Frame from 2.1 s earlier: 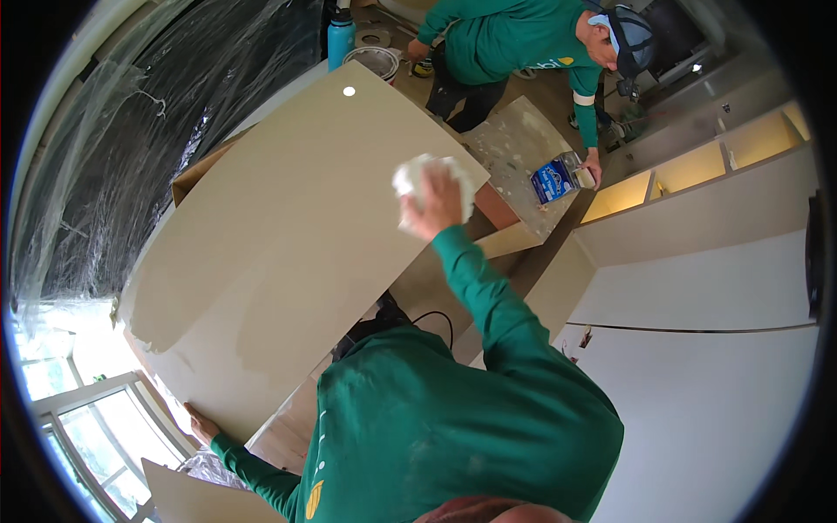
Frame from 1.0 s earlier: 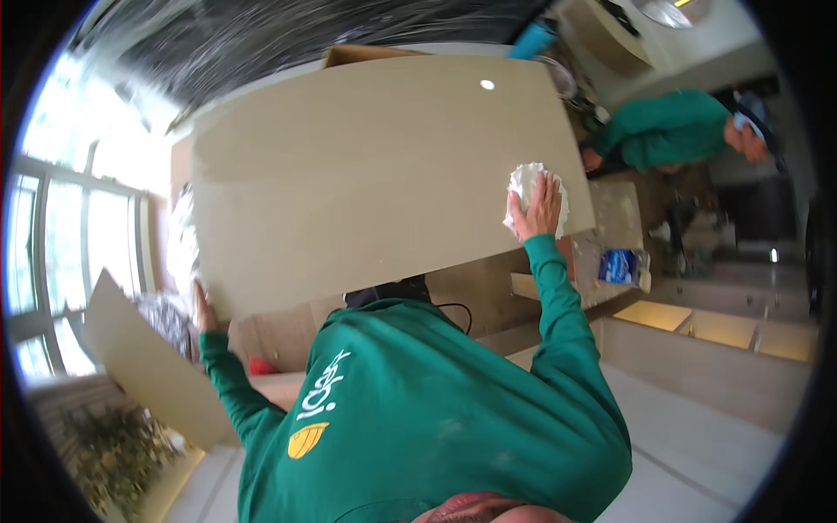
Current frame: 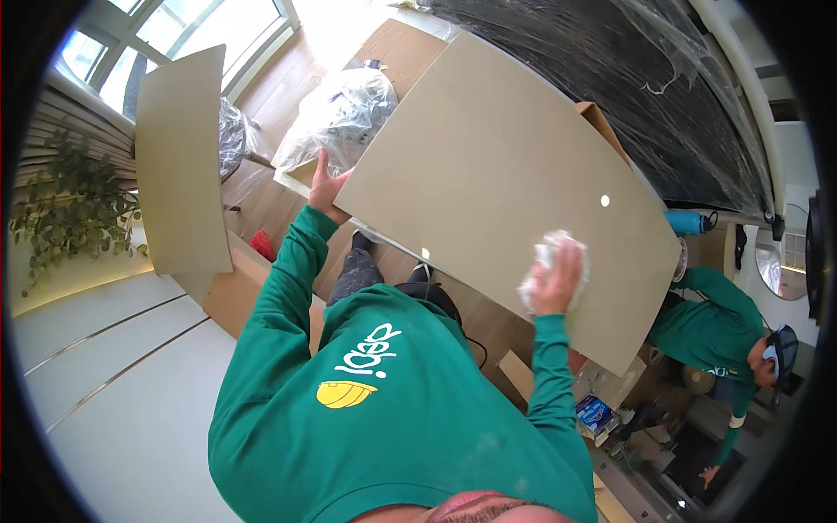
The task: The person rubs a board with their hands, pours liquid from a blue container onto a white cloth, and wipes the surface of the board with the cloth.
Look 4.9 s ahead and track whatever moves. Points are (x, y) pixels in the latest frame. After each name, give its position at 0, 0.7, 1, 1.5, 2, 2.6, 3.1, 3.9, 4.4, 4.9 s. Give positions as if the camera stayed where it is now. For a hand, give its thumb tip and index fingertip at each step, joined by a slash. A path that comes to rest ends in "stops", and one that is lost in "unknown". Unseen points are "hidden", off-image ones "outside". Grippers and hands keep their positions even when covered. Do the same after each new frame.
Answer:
white cloth: (555, 272) (496, 83) (385, 206) (598, 267) (659, 450) (426, 151) (462, 111) (437, 116) (440, 73) (475, 63)
beige cabinet door board with hinges: (513, 194) (521, 187) (536, 193) (540, 212) (555, 228) (522, 170) (518, 166) (538, 199) (539, 216) (541, 213)
left hand: (320, 147)/(378, 162) (345, 159)/(401, 186) (351, 156)/(392, 176) (358, 156)/(389, 182) (356, 151)/(390, 175) (346, 160)/(397, 183) (353, 159)/(404, 186) (336, 155)/(378, 175) (330, 152)/(369, 176) (340, 154)/(385, 186)
right hand: (542, 266)/(563, 244) (469, 79)/(489, 57) (364, 234)/(353, 184) (613, 271)/(621, 267) (670, 444)/(668, 451) (409, 156)/(405, 123) (445, 114)/(445, 84) (410, 106)/(429, 76) (412, 61)/(438, 42) (459, 49)/(481, 37)

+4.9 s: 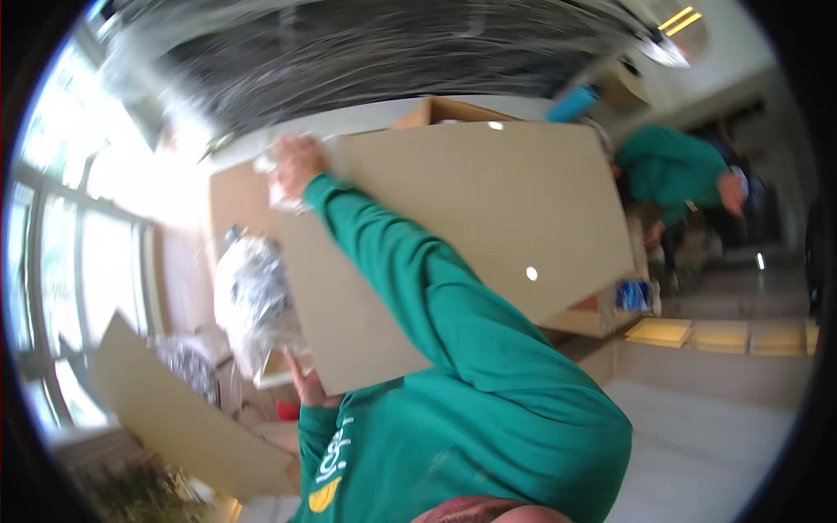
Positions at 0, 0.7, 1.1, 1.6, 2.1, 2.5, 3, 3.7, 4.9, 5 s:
white cloth: (293, 171) (304, 245) (312, 208) (311, 247) (366, 343) (355, 293) (349, 283) (348, 279) (337, 301) (345, 318)
beige cabinet door board with hinges: (458, 235) (397, 247) (416, 250) (405, 240) (404, 250) (397, 254) (389, 256) (385, 261) (382, 252) (380, 253)
left hand: (285, 353)/(335, 337) (290, 360)/(339, 332) (292, 355)/(344, 331) (293, 358)/(346, 331) (297, 354)/(348, 329) (296, 353)/(348, 330) (296, 352)/(351, 331) (297, 352)/(351, 331) (301, 355)/(352, 330) (303, 355)/(354, 330)
right hand: (271, 175)/(276, 144) (290, 267)/(270, 231) (294, 234)/(279, 195) (305, 269)/(278, 232) (371, 359)/(329, 333) (350, 277)/(323, 264) (345, 266)/(319, 257) (351, 269)/(325, 257) (338, 314)/(303, 294) (350, 325)/(306, 310)

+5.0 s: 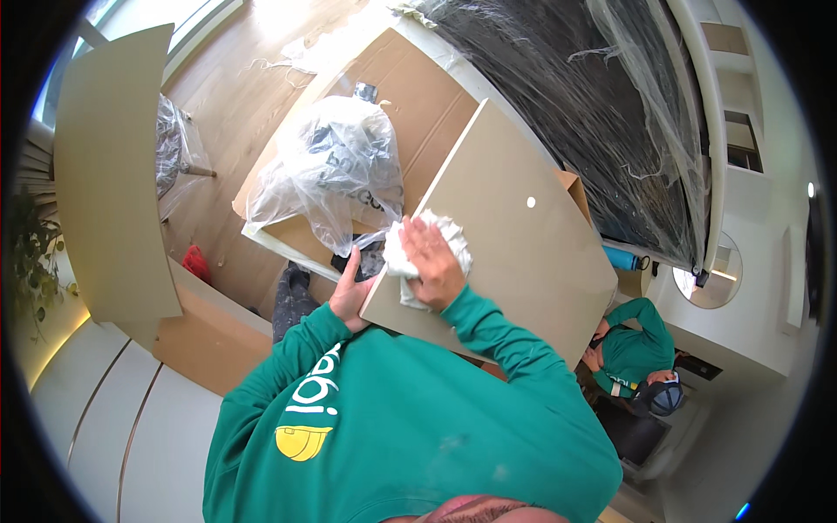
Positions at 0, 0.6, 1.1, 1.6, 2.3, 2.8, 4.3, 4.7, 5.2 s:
white cloth: (426, 256) (410, 254) (542, 309) (561, 248) (490, 146) (571, 235) (596, 291) (487, 194) (542, 231)
beige cabinet door board with hinges: (505, 246) (501, 262) (514, 272) (482, 259) (499, 254) (488, 257) (496, 251) (503, 254) (511, 267)
left hand: (352, 246)/(407, 267) (344, 242)/(405, 261) (349, 240)/(394, 257) (307, 230)/(314, 219) (304, 239)/(326, 220) (305, 229)/(322, 222) (352, 198)/(357, 202) (379, 220)/(383, 222) (364, 197)/(379, 206)
right hand: (415, 263)/(406, 220) (384, 267)/(388, 225) (530, 286)/(550, 286) (550, 234)/(572, 227) (475, 134)/(498, 110) (561, 221)/(576, 212) (597, 272)/(606, 274) (467, 193)/(479, 159) (526, 225)/(545, 208)

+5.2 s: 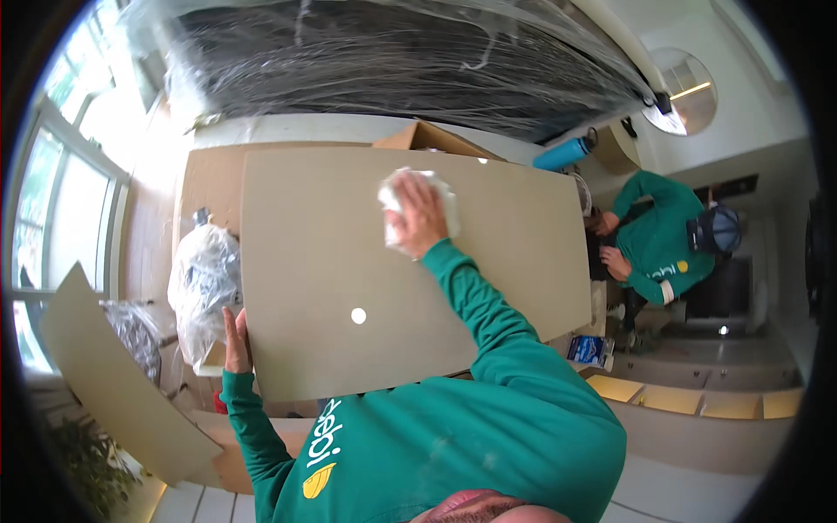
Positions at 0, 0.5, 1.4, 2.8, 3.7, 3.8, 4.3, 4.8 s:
white cloth: (417, 208) (570, 257) (609, 242) (563, 298) (551, 205) (537, 199) (267, 144) (330, 181)
beige cabinet door board with hinges: (416, 264) (433, 259) (487, 265) (440, 274) (387, 263) (389, 261) (351, 272) (335, 263)
left hand: (224, 307)/(257, 298) (217, 232)/(226, 238) (258, 273)/(280, 228) (261, 324)/(277, 314) (254, 340)/(272, 316) (253, 343)/(273, 315) (202, 347)/(234, 312) (208, 342)/(236, 307)
right hand: (394, 216)/(401, 184) (577, 235)/(577, 249) (616, 270)/(605, 254) (560, 278)/(569, 268) (538, 194)/(548, 180) (519, 184)/(535, 172) (246, 154)/(255, 119) (320, 181)/(303, 159)

